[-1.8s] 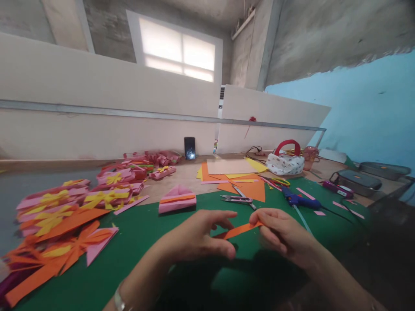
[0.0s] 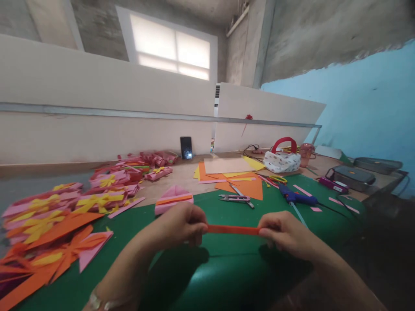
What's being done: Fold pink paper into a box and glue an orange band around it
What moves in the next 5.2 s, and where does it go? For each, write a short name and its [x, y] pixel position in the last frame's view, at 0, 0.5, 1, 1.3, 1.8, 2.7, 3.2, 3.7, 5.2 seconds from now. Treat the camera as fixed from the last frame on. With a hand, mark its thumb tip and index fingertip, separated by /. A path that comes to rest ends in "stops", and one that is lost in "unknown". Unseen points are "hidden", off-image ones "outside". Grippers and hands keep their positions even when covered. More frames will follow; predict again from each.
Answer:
orange paper strip: [233, 230] [182, 189] [165, 186] [159, 181] [141, 184] [145, 184] [143, 182] [146, 183] [154, 180]
small pink thread snips: [235, 198] [231, 198] [227, 199] [206, 176] [194, 186] [196, 187] [196, 188] stops
left hand: [209, 230]/[205, 240] [206, 193]/[205, 198] [193, 195]/[188, 192] [187, 189]/[181, 187] [182, 189]/[175, 184] [181, 190]/[178, 187] [181, 190]/[179, 187] [184, 191]/[181, 188] [185, 189]/[182, 189]
right hand: [256, 234]/[260, 242] [209, 198]/[209, 212] [235, 201]/[235, 202] [213, 185]/[215, 186] [195, 191]/[189, 192] [196, 192]/[190, 200] [195, 192]/[191, 202] [195, 193]/[190, 203] [195, 194]/[188, 200]

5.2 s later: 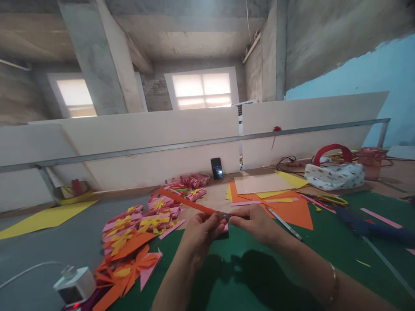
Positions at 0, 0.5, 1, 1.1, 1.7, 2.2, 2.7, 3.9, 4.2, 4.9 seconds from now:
orange paper strip: [193, 205] [194, 206] [195, 206] [195, 207] [203, 205] [203, 203] [204, 204] [210, 208] stops
left hand: [220, 214]/[217, 213] [220, 216]/[221, 214] [223, 216]/[222, 215] [224, 217]/[224, 216] [225, 217]/[224, 214] [217, 211]/[214, 210] [217, 212]/[216, 210] [224, 215]/[223, 213] [225, 216]/[224, 213] [224, 220]/[226, 214]
right hand: [230, 219]/[224, 226] [230, 220]/[223, 225] [230, 220]/[220, 222] [229, 220]/[220, 224] [229, 219]/[223, 226] [231, 218]/[229, 229] [230, 217]/[236, 231] [229, 217]/[226, 228] stops

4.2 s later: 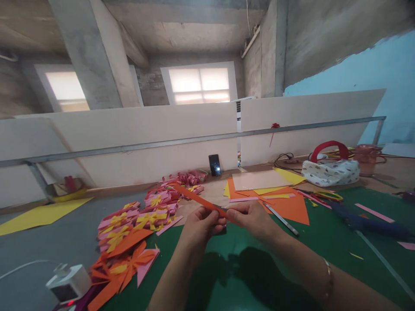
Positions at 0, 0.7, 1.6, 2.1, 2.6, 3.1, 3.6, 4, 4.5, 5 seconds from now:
orange paper strip: [207, 205] [209, 206] [212, 208] [214, 210] stops
left hand: [222, 212]/[221, 209] [222, 216]/[224, 210] [226, 219]/[225, 216] [229, 223]/[228, 218] [231, 220]/[229, 219] [230, 219]/[229, 215] [213, 207]/[211, 208] [214, 209]/[213, 207] stops
right hand: [227, 212]/[224, 225] [228, 212]/[225, 223] [227, 214]/[223, 226] [226, 215]/[224, 228] [224, 212]/[223, 228] [225, 212]/[225, 227] [224, 214]/[214, 216] [223, 216]/[213, 212] [224, 215]/[214, 214] [225, 215]/[215, 211]

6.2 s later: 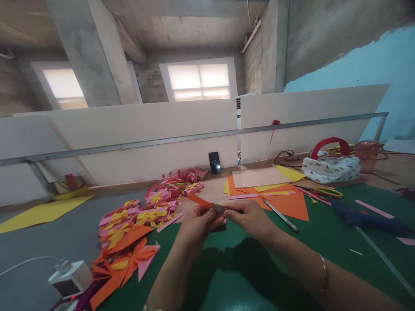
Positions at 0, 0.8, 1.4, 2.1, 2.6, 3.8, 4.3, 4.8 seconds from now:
left hand: [222, 210]/[221, 206] [221, 211]/[220, 206] [219, 211]/[220, 207] [225, 215]/[223, 210] [226, 215]/[223, 211] [214, 202]/[212, 204] [217, 204]/[215, 202] [217, 206]/[215, 203]
right hand: [224, 213]/[213, 207] [224, 212]/[214, 210] [225, 211]/[215, 213] [224, 212]/[214, 216] [225, 213]/[217, 221] [223, 209]/[215, 210] [222, 211]/[215, 215] [222, 210]/[216, 217]

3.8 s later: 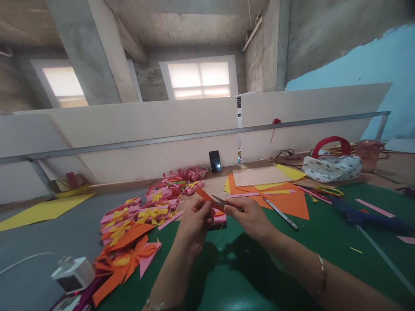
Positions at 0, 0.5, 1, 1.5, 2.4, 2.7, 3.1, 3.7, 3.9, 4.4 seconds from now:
right hand: [223, 208]/[216, 208] [223, 209]/[216, 213] [223, 209]/[217, 215] [223, 208]/[218, 217] [225, 207]/[218, 215] [225, 208]/[215, 211] [224, 206]/[217, 215] [224, 205]/[215, 204] [224, 207]/[214, 206] [225, 206]/[215, 211]

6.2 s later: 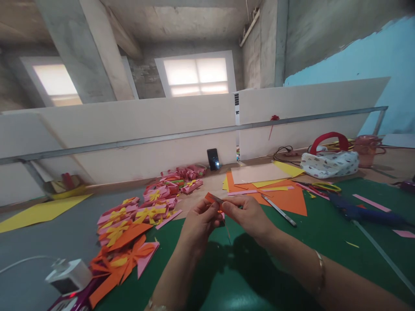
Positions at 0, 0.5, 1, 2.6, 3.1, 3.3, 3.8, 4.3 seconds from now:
orange paper strip: [216, 203] [215, 203] [216, 201] [243, 243] [220, 214] [214, 205] [254, 232] [256, 234]
small pink thread snips: [221, 201] [221, 203] [221, 201] [224, 208] [283, 254] [306, 201] stops
blue hot glue gun: [361, 212] [361, 212] [361, 212] [361, 212] [361, 212] [361, 212] [357, 210] [409, 188]
right hand: [222, 204]/[212, 207] [222, 204]/[220, 217] [220, 200]/[218, 215] [215, 221]/[219, 224] [278, 266]/[287, 277] [298, 212]/[294, 209] [405, 226]/[367, 207] [398, 212]/[381, 207]

